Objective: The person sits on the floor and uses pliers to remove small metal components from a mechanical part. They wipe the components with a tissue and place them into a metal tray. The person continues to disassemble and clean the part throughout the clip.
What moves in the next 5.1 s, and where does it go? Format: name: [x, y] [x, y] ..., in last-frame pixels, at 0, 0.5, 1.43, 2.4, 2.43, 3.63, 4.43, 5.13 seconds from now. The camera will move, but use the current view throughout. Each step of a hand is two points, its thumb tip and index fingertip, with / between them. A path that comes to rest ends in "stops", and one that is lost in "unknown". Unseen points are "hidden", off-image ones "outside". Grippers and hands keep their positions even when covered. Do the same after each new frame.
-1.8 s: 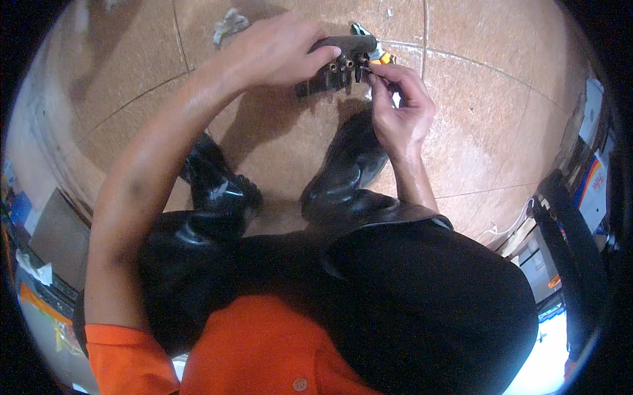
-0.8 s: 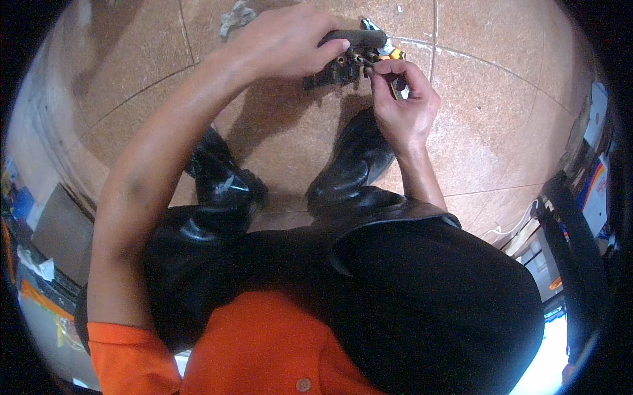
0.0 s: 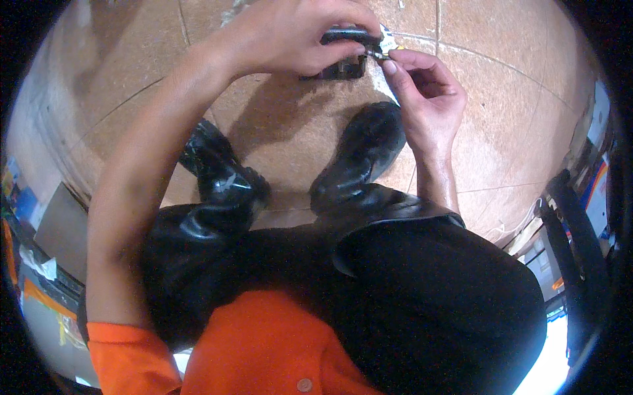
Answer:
left hand: [357, 48]/[374, 34] [350, 28]/[360, 23] [379, 56]/[386, 48] [331, 40]/[349, 27] [334, 39]/[353, 26] [347, 36]/[360, 25] [347, 36]/[351, 30] [348, 37]/[351, 31]
right hand: [387, 65]/[392, 55] [379, 68]/[382, 59] [387, 67]/[393, 63] [380, 71]/[382, 62] [380, 70]/[382, 61] [370, 61]/[379, 59] [368, 60]/[379, 58] [372, 59]/[384, 64]

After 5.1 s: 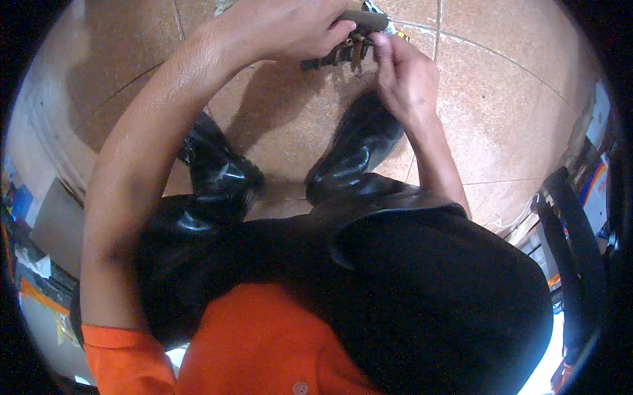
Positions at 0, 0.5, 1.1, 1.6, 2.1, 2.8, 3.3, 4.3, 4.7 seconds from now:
dark metal valve manifold: [349, 42] [349, 42] [347, 42] [349, 42] [348, 41] [348, 42] [346, 36] [334, 40] [334, 35]
pliers with orange and black handles: [398, 34] [398, 34] [398, 34] [398, 34] [398, 34] [398, 34] [391, 40] [419, 66] [417, 60]
left hand: [351, 21]/[353, 16] [353, 22]/[352, 18] [349, 20]/[343, 17] [351, 20]/[338, 22] [346, 23]/[334, 20] [347, 26]/[317, 24] [347, 20]/[340, 19] [348, 8]/[335, 10] [357, 8]/[339, 4]
right hand: [373, 46]/[385, 52] [377, 48]/[376, 39] [369, 40]/[378, 45] [368, 41]/[377, 47] [369, 39]/[379, 45] [367, 50]/[377, 50] [395, 76]/[416, 54] [461, 107]/[450, 76] [460, 100]/[450, 72]

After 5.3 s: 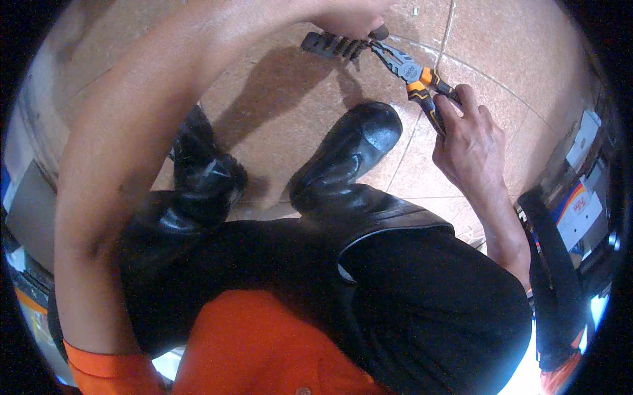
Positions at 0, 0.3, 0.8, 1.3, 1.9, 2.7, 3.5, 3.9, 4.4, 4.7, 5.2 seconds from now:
dark metal valve manifold: [344, 42] [339, 41] [346, 40] [340, 40] [351, 50] [344, 46] [350, 45] [355, 39] [358, 37] [358, 35] [367, 31]
pliers with orange and black handles: [419, 82] [415, 82] [417, 85] [402, 103] [407, 97] [408, 96] [409, 97] [415, 96] [416, 108] [439, 94] [440, 88]
small metal valve stem: [374, 43] [371, 42] [375, 44] [372, 46] [371, 49] [372, 50] [376, 51] [375, 46] [385, 52] [385, 52] [395, 49]
left hand: [365, 16]/[350, 10] [360, 13]/[345, 10] [369, 15]/[350, 9] [365, 9]/[343, 13] [367, 21]/[347, 33] [369, 18]/[355, 22] [384, 23]/[369, 18] [385, 27]/[372, 18] [384, 20]/[360, 6] [381, 13]/outside [398, 13]/outside
right hand: [454, 130]/[443, 99] [444, 129]/[438, 105] [447, 141]/[438, 104] [451, 177]/[400, 146] [458, 168]/[418, 147] [456, 170]/[426, 145] [461, 171]/[434, 142] [466, 167]/[439, 139] [438, 190]/[410, 153] [464, 150]/[458, 111] [466, 136]/[461, 103]

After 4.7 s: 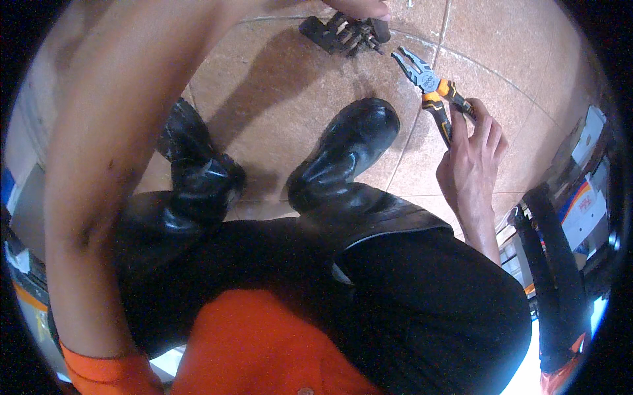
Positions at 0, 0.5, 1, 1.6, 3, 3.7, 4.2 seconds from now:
dark metal valve manifold: [346, 33] [357, 27] [352, 26] [347, 25] [353, 20] stops
pliers with orange and black handles: [435, 91] [436, 84] [431, 83] [424, 83] [434, 75] stops
left hand: [371, 8]/outside [390, 8]/outside [390, 11]/outside [383, 4]/outside unknown
right hand: [464, 148]/[457, 108] [466, 134]/[460, 100] [463, 129]/[456, 101] [457, 134]/[450, 108] [449, 36]/[460, 21] [446, 69]/[437, 51] [402, 58]/[392, 44]

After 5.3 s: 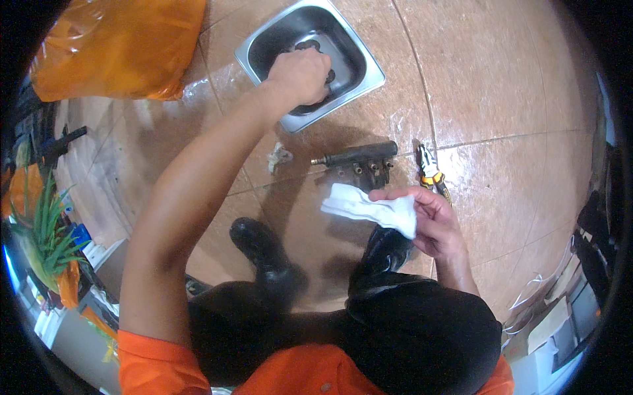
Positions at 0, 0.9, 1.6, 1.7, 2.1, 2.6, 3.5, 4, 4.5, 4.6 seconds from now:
white tissue: [370, 208] [409, 211] [388, 202] [393, 199] [447, 140] [435, 140] [397, 162] [424, 154] [419, 139] [421, 142]
small metal valve stem: hidden hidden hidden hidden hidden hidden [404, 178] [404, 180] [403, 166] [405, 165]
left hand: [319, 82]/[315, 73] [354, 216]/[366, 198] [390, 210]/[388, 199] [392, 211]/[391, 201] [419, 168]/[414, 164] [431, 169]/[423, 176] [352, 125]/[347, 104] [399, 174]/[396, 158] [390, 163]/[393, 151] [393, 169]/[395, 158]
right hand: [410, 221]/[391, 198] [422, 204]/[422, 194] [396, 201]/[403, 198] [403, 196]/[409, 196] [459, 156]/[459, 145] [458, 142]/[446, 129] [414, 200]/[420, 184] [416, 186]/[422, 162] [419, 173]/[425, 159] [420, 171]/[431, 166]

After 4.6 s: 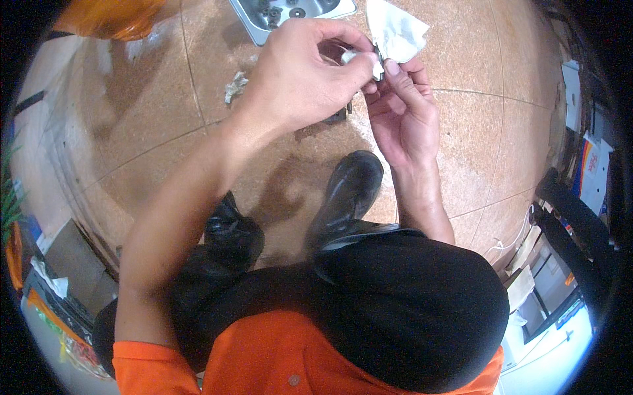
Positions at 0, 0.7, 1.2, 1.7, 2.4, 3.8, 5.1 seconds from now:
white tissue: [394, 38] [387, 35] [402, 46] [423, 47] [411, 56] [375, 47] [362, 57]
small metal valve stem: [379, 59] [375, 50] [380, 37] [394, 20] [411, 62] [372, 49] [387, 85]
left hand: [368, 58]/[368, 54] [354, 35]/[362, 32] [365, 34]/[374, 24] [369, 9]/[381, 0] [394, 51]/[402, 37] [365, 43]/[373, 34] [359, 36]/[367, 44]
right hand: [393, 66]/[404, 63] [396, 65]/[400, 38] [418, 65]/[420, 55] [443, 75]/[444, 59] [428, 55]/[427, 52] [388, 64]/[384, 51] [392, 89]/[389, 76]

